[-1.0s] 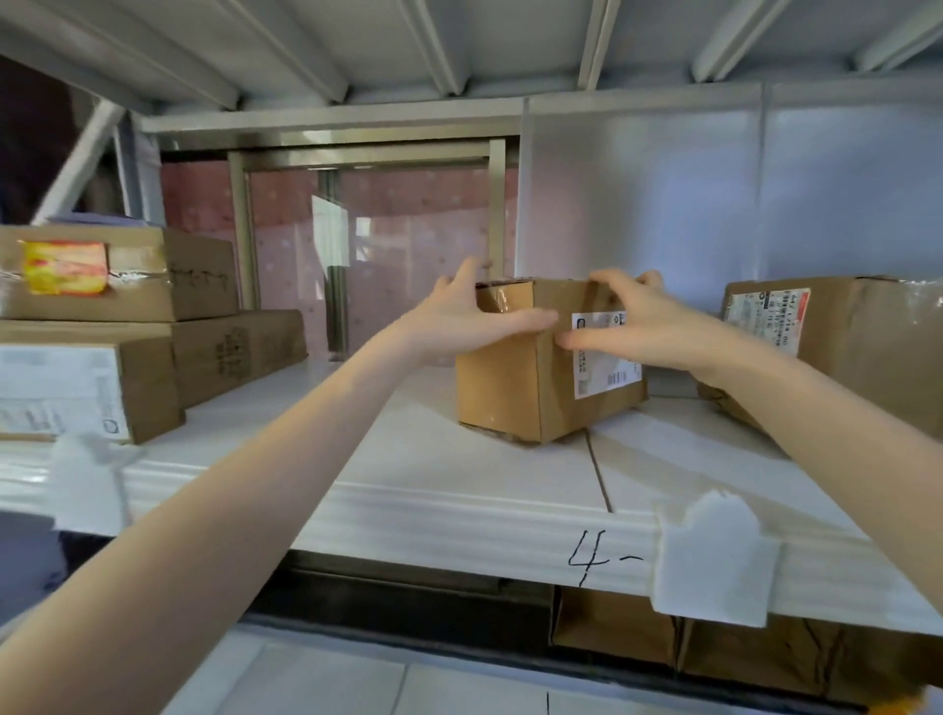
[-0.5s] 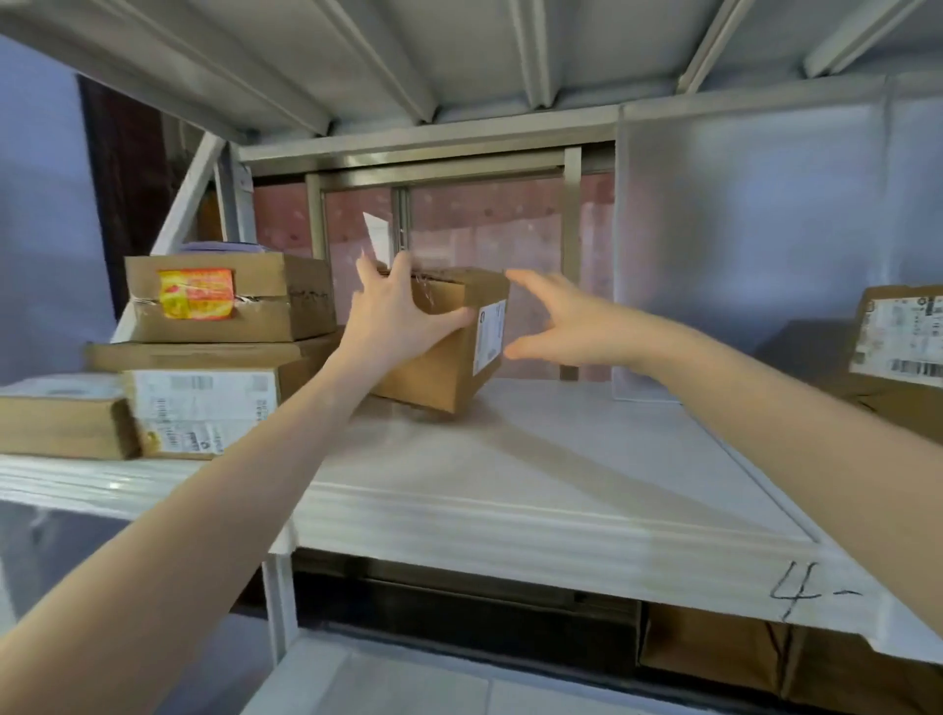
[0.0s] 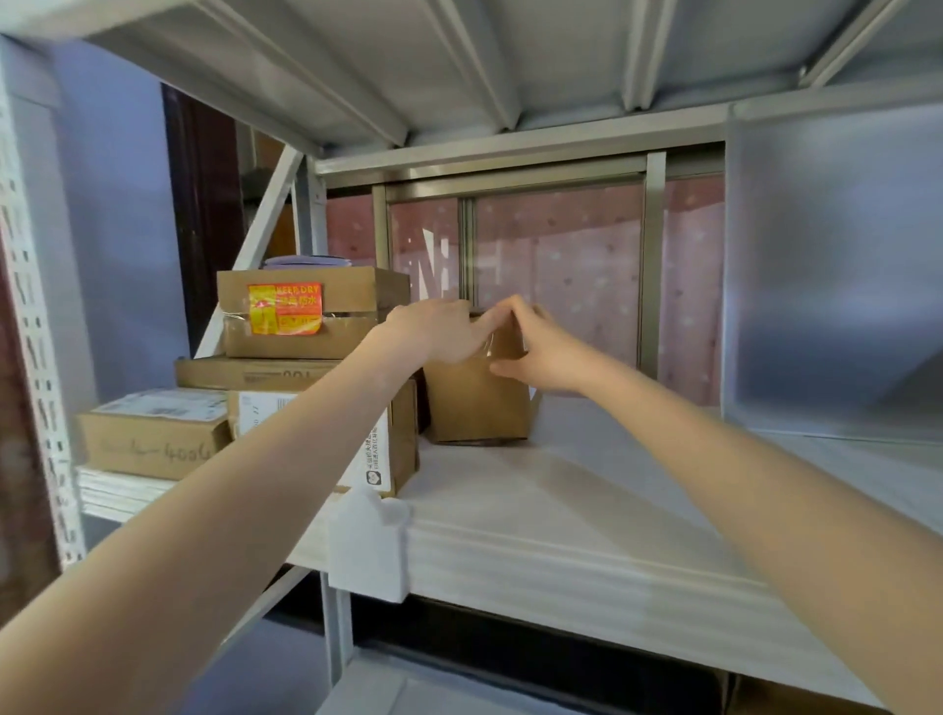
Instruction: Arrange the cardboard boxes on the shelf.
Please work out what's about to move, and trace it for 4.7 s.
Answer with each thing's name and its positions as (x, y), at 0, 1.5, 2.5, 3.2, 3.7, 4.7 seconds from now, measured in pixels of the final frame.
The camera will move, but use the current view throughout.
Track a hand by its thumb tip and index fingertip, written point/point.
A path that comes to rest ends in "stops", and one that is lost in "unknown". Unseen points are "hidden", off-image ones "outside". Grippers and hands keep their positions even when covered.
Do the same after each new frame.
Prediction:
small cardboard box with white label: (479, 383) (470, 367) (470, 367) (470, 367) hidden hidden
worn taped cardboard box with red-and-white label: outside outside outside (795, 328) (500, 362) (475, 388)
cardboard box with black print and orange sticker: hidden outside outside outside outside (668, 405)
left hand: (508, 306)/(464, 319) outside outside outside (680, 299)/(620, 254) (536, 325)/(487, 292)
right hand: (485, 364)/(491, 317) outside outside outside (829, 317)/(884, 252) (575, 352)/(687, 285)

